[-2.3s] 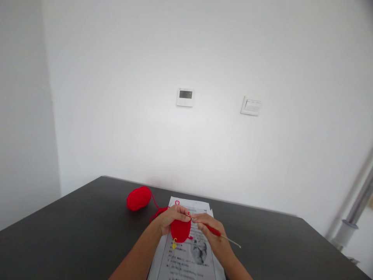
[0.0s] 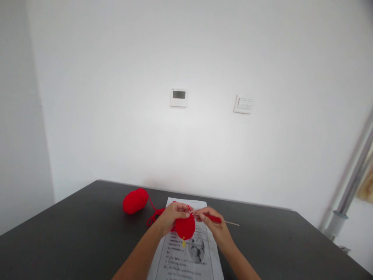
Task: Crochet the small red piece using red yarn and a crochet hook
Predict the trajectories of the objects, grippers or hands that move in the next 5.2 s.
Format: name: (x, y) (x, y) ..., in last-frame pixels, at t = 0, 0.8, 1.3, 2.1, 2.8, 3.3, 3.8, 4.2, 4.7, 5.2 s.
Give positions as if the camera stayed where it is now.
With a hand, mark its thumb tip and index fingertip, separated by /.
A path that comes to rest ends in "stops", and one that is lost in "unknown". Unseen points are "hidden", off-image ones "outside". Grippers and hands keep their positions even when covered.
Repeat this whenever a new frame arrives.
red-handled crochet hook: (214, 219) (212, 226) (206, 232) (206, 236) (211, 227) (205, 235) (206, 235) (209, 232) (204, 234) (208, 229)
left hand: (191, 216)/(192, 211) (192, 224)/(192, 218) (190, 219)/(191, 213) (190, 213)/(191, 208) (190, 215)/(192, 210) (190, 212)/(192, 208) (189, 211)/(191, 204) (195, 214)/(194, 206) (196, 211)/(195, 206) (190, 213)/(194, 203)
right hand: (201, 214)/(197, 216) (198, 224)/(196, 230) (196, 225)/(191, 228) (196, 223)/(190, 223) (199, 219)/(194, 223) (196, 222)/(189, 222) (196, 222)/(188, 221) (198, 221)/(192, 221) (196, 218)/(191, 216) (198, 218)/(194, 221)

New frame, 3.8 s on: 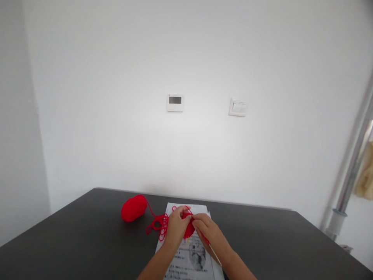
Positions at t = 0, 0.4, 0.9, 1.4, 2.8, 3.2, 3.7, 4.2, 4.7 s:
red-handled crochet hook: (206, 240) (209, 237) (204, 240) (208, 234) (219, 217) (217, 217) (218, 218) (215, 232) (214, 226)
left hand: (189, 216)/(191, 208) (195, 219)/(194, 211) (196, 216)/(195, 210) (190, 218)/(194, 207) (192, 218)/(194, 210) (192, 222)/(195, 214) (192, 221)/(195, 212) stops
right hand: (196, 227)/(188, 226) (198, 226)/(192, 226) (196, 223)/(191, 221) (198, 223)/(194, 226) (208, 214)/(206, 216) (208, 214)/(207, 219) (208, 214)/(207, 217) (200, 224)/(195, 223) (199, 220)/(196, 223)

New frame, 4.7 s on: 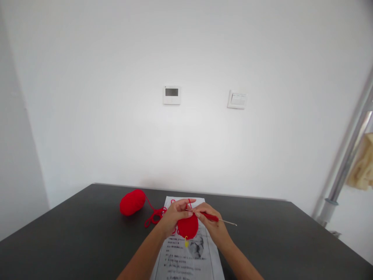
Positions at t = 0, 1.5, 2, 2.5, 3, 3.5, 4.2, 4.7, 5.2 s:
small red crocheted piece: (188, 226) (189, 227) (182, 229) (179, 223) (174, 224) (172, 229) (175, 231) (176, 234) (183, 230)
red-handled crochet hook: (212, 218) (207, 224) (207, 224) (209, 222) (211, 219) (213, 217) (216, 215) (215, 214) (217, 212)
left hand: (193, 214)/(196, 201) (192, 216)/(195, 203) (188, 220)/(194, 208) (186, 213)/(190, 202) (182, 215)/(190, 205) (181, 219)/(190, 212) (183, 222)/(191, 215) (184, 226)/(189, 219) (191, 217)/(190, 210)
right hand: (197, 213)/(194, 215) (195, 217)/(191, 216) (194, 219)/(190, 219) (195, 217)/(191, 215) (198, 215)/(194, 216) (199, 216)/(197, 218) (203, 215)/(201, 219) (203, 216)/(201, 220) (204, 210)/(203, 214)

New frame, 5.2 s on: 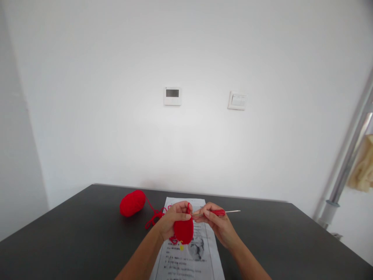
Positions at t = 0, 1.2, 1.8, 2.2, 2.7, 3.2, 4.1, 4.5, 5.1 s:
small red crocheted piece: (184, 230) (176, 228) (177, 230) (180, 227) (185, 226) (184, 226) (183, 236) (184, 234) (186, 230)
red-handled crochet hook: (217, 212) (214, 219) (215, 211) (214, 218) (210, 222) (213, 217) (213, 218) (208, 222) (202, 230)
left hand: (191, 217)/(190, 211) (187, 218)/(188, 213) (187, 221)/(188, 216) (190, 215)/(190, 209) (192, 212)/(194, 202) (191, 213)/(193, 204) (187, 228)/(193, 219) (189, 225)/(193, 215) (186, 218)/(191, 210)
right hand: (205, 210)/(203, 214) (200, 219)/(196, 222) (203, 212)/(201, 216) (198, 213)/(195, 216) (197, 217)/(193, 217) (198, 212)/(196, 214) (198, 221)/(198, 224) (197, 222)/(196, 227) (194, 222)/(190, 227)

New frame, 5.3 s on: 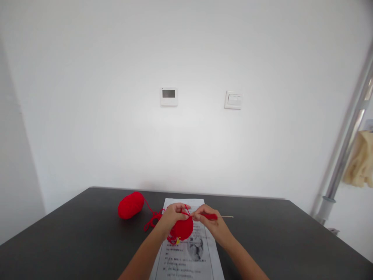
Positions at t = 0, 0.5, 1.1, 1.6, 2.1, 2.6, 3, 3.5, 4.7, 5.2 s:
small red crocheted piece: (183, 228) (186, 228) (186, 226) (181, 237) (181, 234) (182, 233) (184, 231) (184, 229) (191, 223) (187, 225)
red-handled crochet hook: (210, 216) (213, 213) (212, 213) (211, 217) (208, 221) (202, 227) (199, 233) (200, 234) (207, 234) (204, 230)
left hand: (188, 218)/(190, 209) (192, 216)/(192, 206) (190, 213)/(190, 205) (187, 228)/(190, 218) (185, 224)/(187, 216) (184, 222)/(188, 214) (182, 218)/(187, 212) (183, 217)/(187, 209) (194, 209)/(193, 200) (189, 213)/(191, 200)
right hand: (196, 214)/(195, 219) (199, 210)/(198, 214) (198, 209)/(197, 213) (197, 218)/(196, 223) (194, 220)/(194, 226) (193, 222)/(192, 230) (190, 225)/(187, 229) (190, 223)/(186, 225) (197, 218)/(192, 215) (194, 219)/(191, 221)

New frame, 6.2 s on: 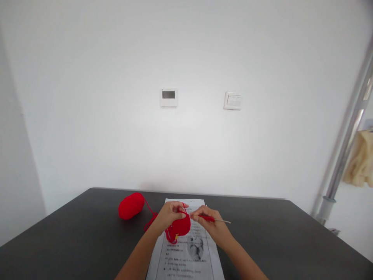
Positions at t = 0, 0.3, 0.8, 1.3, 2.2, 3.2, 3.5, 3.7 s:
small red crocheted piece: (181, 226) (180, 226) (180, 226) (187, 226) (190, 225) (187, 229) (186, 228) (184, 225)
red-handled crochet hook: (209, 219) (209, 221) (207, 222) (204, 235) (203, 234) (216, 212) (219, 211) (215, 211)
left hand: (186, 217)/(189, 208) (186, 217)/(188, 209) (185, 217)/(188, 209) (192, 213)/(191, 202) (195, 208)/(193, 197) (192, 218)/(195, 210) (192, 216)/(194, 208) (189, 213)/(191, 204)
right hand: (195, 216)/(194, 220) (195, 218)/(193, 221) (194, 219)/(192, 222) (193, 221)/(189, 223) (194, 219)/(188, 214) (203, 212)/(200, 215) (207, 211)/(204, 212) (206, 209)/(204, 210)

